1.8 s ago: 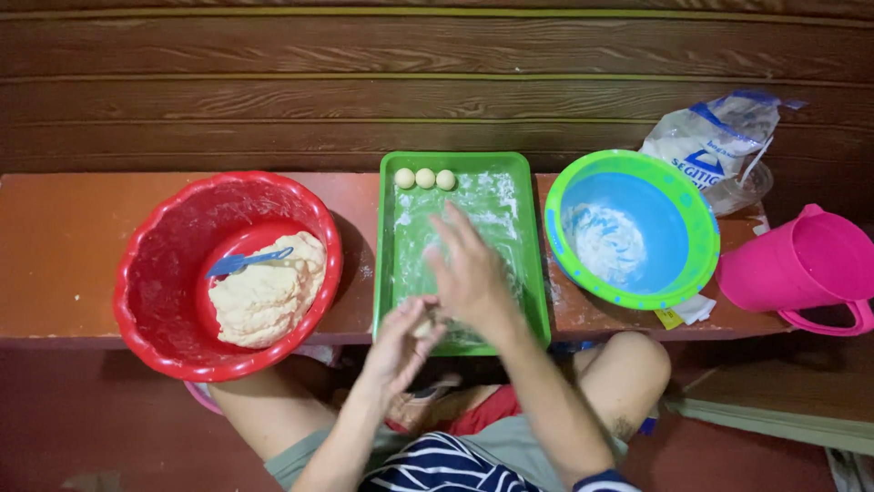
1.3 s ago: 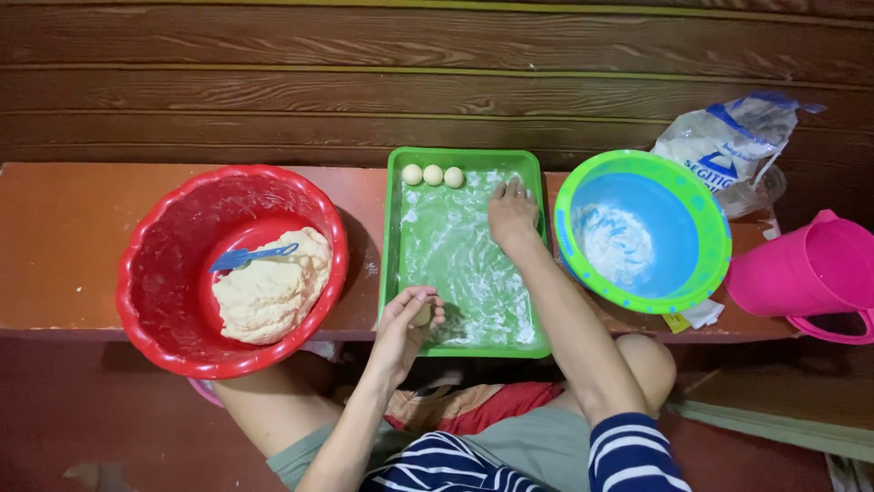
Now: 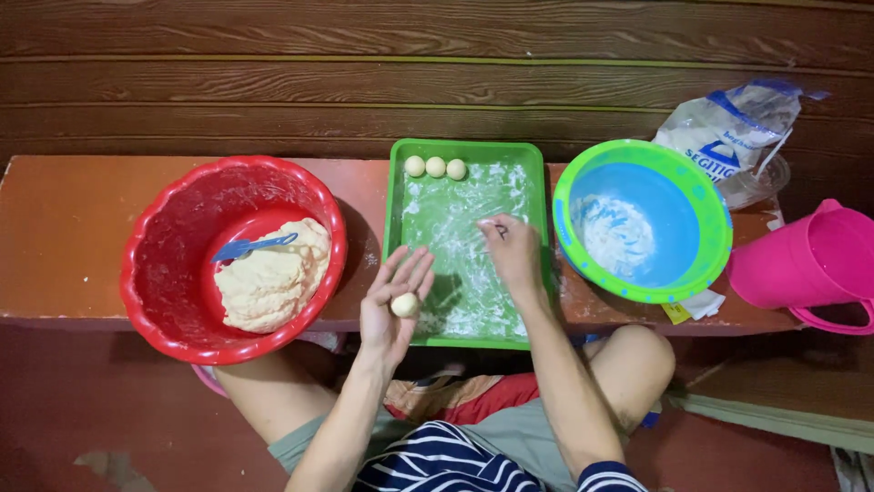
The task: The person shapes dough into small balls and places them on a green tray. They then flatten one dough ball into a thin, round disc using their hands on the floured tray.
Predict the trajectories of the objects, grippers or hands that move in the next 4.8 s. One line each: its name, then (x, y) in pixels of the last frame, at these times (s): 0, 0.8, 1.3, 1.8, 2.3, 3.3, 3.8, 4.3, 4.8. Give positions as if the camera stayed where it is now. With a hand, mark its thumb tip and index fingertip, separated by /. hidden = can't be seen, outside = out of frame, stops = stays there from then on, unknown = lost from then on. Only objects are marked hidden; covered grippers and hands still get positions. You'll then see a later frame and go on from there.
small piece of dough: (404, 305) (457, 272) (483, 256) (464, 243) (464, 241) (463, 246) stops
left hand: (409, 285)/(406, 248) (377, 258)/(428, 222) (470, 262)/(463, 235) (444, 287)/(444, 264) (440, 288)/(441, 263) (444, 290)/(443, 266) stops
right hand: (475, 230)/(475, 230) (383, 316)/(386, 242) (478, 261)/(483, 239) (460, 254)/(456, 236) (461, 250)/(462, 232) (460, 254)/(486, 201) (461, 258)/(475, 233) (464, 264)/(477, 218) (455, 253)/(467, 209)

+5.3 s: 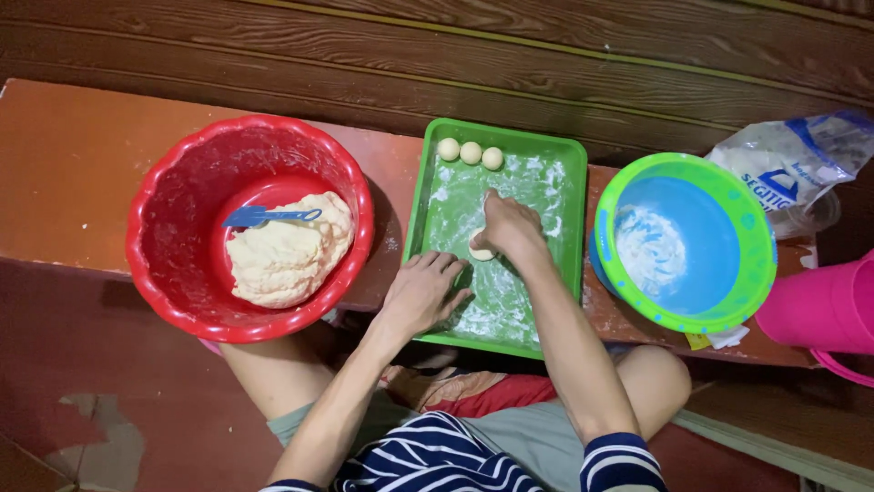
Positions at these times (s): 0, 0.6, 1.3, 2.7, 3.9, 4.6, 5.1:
left hand: (466, 293)/(466, 266) (465, 295)/(466, 267) (465, 295)/(466, 268) (493, 332)/(507, 249) (472, 275)/(480, 254) (470, 273)/(477, 250) (471, 279)/(475, 259)
right hand: (474, 252)/(490, 202) (475, 246)/(491, 215) (488, 240)/(491, 232) (522, 237)/(520, 228) (476, 277)/(483, 242) (468, 283)/(468, 241) (471, 281)/(472, 236)

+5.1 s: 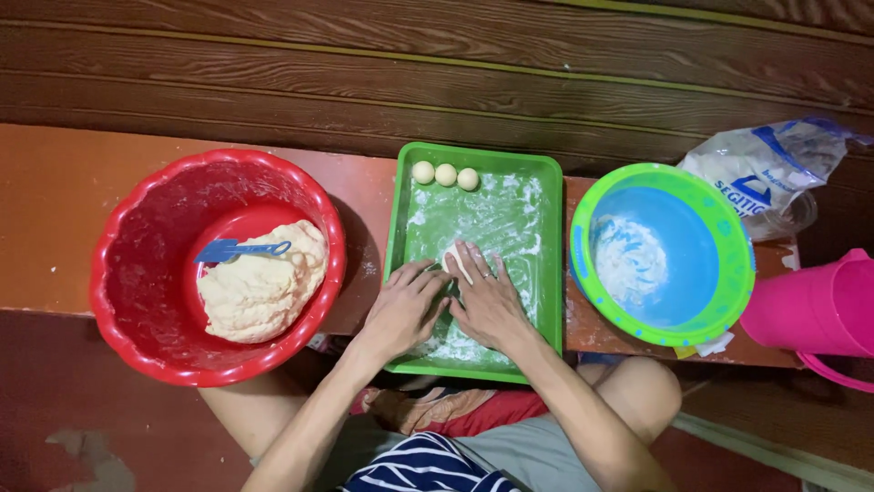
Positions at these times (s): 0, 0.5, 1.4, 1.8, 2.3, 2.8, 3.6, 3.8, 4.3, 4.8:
left hand: (447, 302)/(450, 280) (470, 336)/(468, 266) (482, 342)/(481, 264) (484, 341)/(485, 261) (492, 336)/(491, 260) (452, 322)/(448, 278) (443, 312)/(443, 279) (443, 312)/(443, 281) (443, 314)/(442, 283) (459, 327)/(444, 279)
right hand: (451, 300)/(448, 255) (498, 257)/(501, 218) (508, 254)/(500, 227) (508, 254)/(497, 229) (510, 257)/(497, 231) (476, 311)/(472, 274) (459, 310)/(452, 273) (457, 307)/(449, 272) (450, 297)/(443, 259) (460, 286)/(447, 250)

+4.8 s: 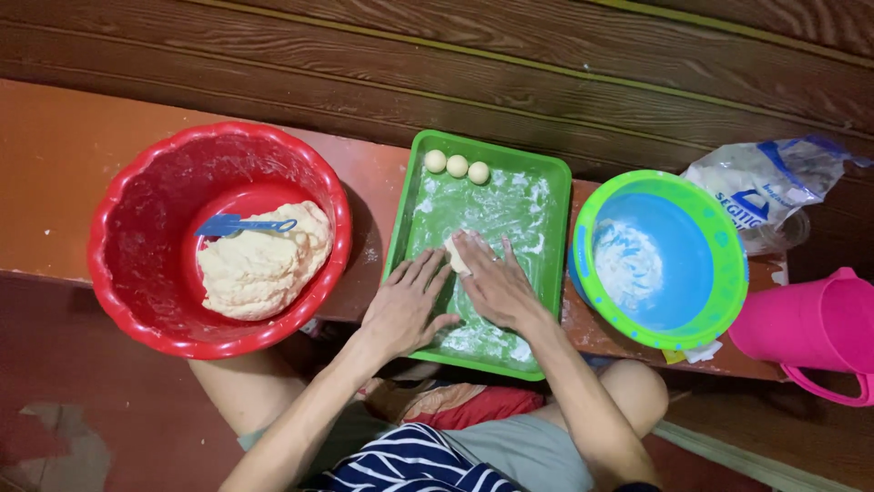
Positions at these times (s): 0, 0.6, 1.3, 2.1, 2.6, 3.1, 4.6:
small piece of dough: (464, 253) (469, 252) (473, 253) (472, 248) (471, 249) (500, 233) (489, 253)
left hand: (461, 318)/(449, 270) (474, 344)/(481, 264) (486, 331)/(492, 252) (461, 330)/(459, 273) (455, 323)/(451, 268) (452, 321)/(447, 277) (458, 323)/(450, 283)
right hand: (464, 278)/(453, 241) (515, 243)/(508, 215) (512, 242)/(501, 223) (485, 253)/(485, 235) (471, 251)/(484, 229) (503, 245)/(494, 237) (465, 289)/(471, 252)

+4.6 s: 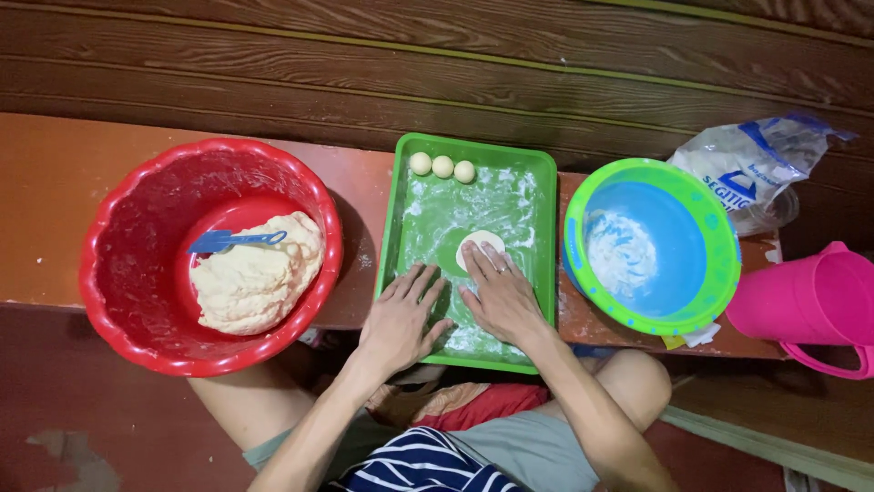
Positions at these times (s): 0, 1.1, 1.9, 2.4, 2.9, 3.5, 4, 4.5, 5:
left hand: (453, 323)/(443, 283) (476, 342)/(501, 265) (487, 330)/(511, 257) (501, 318)/(508, 241) (468, 301)/(476, 238) (447, 315)/(445, 268) (450, 321)/(443, 269) (447, 321)/(440, 273) (445, 321)/(439, 275)
right hand: (458, 289)/(462, 251) (535, 256)/(522, 235) (532, 256)/(522, 234) (527, 256)/(521, 233) (483, 260)/(489, 234) (456, 279)/(478, 236) (448, 275)/(466, 232) (445, 279)/(461, 238) (470, 258)/(472, 235)

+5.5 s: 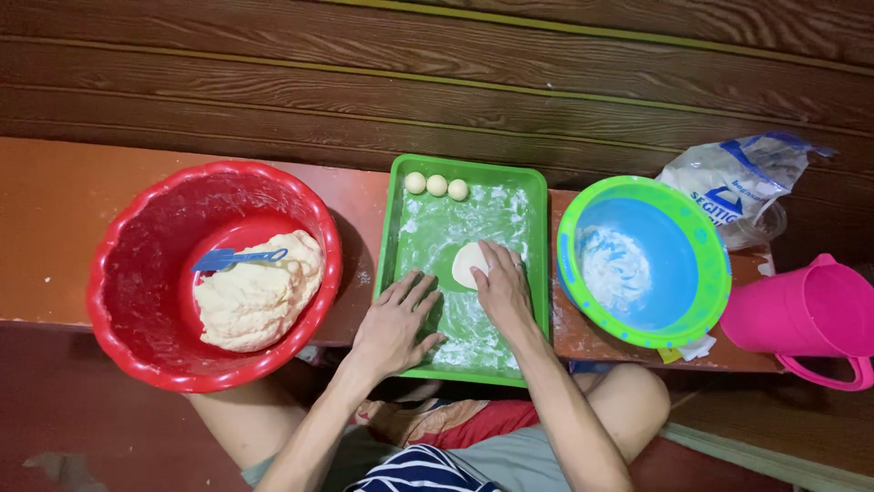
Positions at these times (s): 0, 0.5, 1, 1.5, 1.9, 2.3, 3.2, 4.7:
small piece of dough: (475, 265) (475, 268) (469, 280) (453, 304) (454, 305) (451, 311) (455, 305) (448, 305)
left hand: (444, 339)/(438, 295) (441, 340)/(438, 299) (464, 291)/(462, 266) (442, 283)/(446, 281) (454, 303)/(455, 304) (438, 290)/(443, 296) (452, 310)/(454, 306) (435, 296)/(437, 283)
right hand: (475, 272)/(480, 244) (476, 267)/(484, 252) (471, 276)/(471, 262) (458, 301)/(464, 265) (454, 304)/(454, 270) (461, 311)/(467, 269) (462, 304)/(455, 272) (459, 304)/(463, 263)

